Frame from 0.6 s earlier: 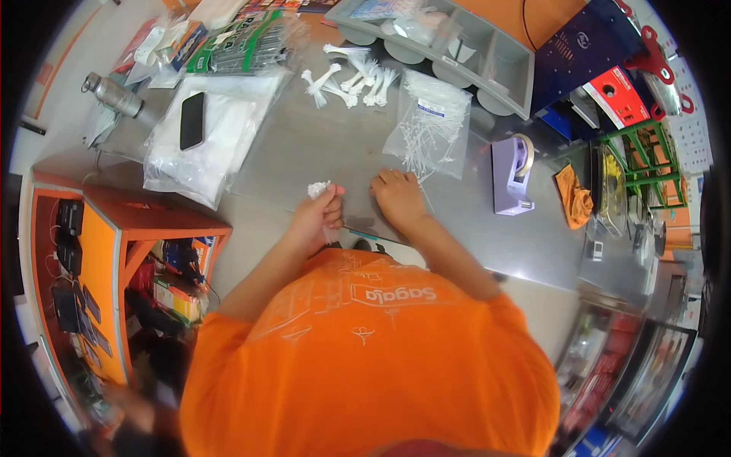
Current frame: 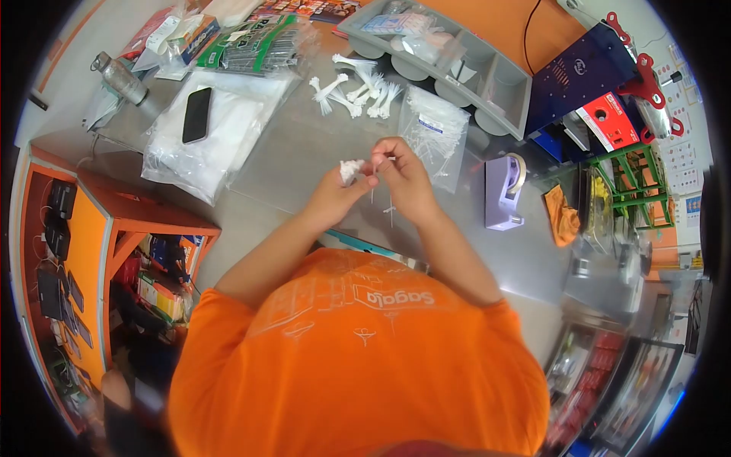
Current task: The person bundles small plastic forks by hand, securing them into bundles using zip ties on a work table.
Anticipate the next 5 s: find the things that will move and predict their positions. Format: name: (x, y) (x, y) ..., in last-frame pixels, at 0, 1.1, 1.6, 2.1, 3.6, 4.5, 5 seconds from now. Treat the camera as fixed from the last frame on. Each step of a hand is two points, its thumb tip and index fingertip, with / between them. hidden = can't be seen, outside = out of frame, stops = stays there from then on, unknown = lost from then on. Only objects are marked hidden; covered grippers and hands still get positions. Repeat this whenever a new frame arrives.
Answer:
bundle of white zip ties: (349, 173) (342, 188) (351, 214) (357, 212) (385, 222) (501, 248) (524, 257)
left hand: (371, 171)/(372, 174) (357, 179)/(369, 182) (371, 210)/(370, 224) (372, 212)/(377, 223) (395, 251)/(399, 201) (495, 246)/(486, 250) (521, 257)/(513, 262)
right hand: (375, 157)/(375, 153) (383, 166)/(377, 168) (362, 202)/(353, 178) (375, 205)/(371, 198) (378, 226)/(395, 211) (514, 211)/(508, 211) (518, 269)/(514, 269)

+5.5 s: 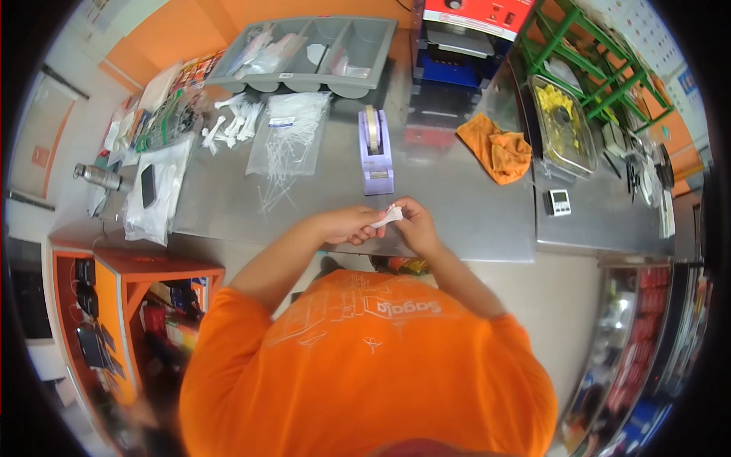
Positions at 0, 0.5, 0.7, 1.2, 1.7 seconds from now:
left hand: (384, 209)/(381, 231) (389, 215)/(397, 232) (387, 217)/(389, 228) (384, 219)/(381, 222) (353, 237)/(352, 224)
right hand: (389, 216)/(386, 209) (389, 209)/(387, 201) (393, 186)/(383, 193) (380, 186)/(379, 191) (357, 204)/(358, 204)

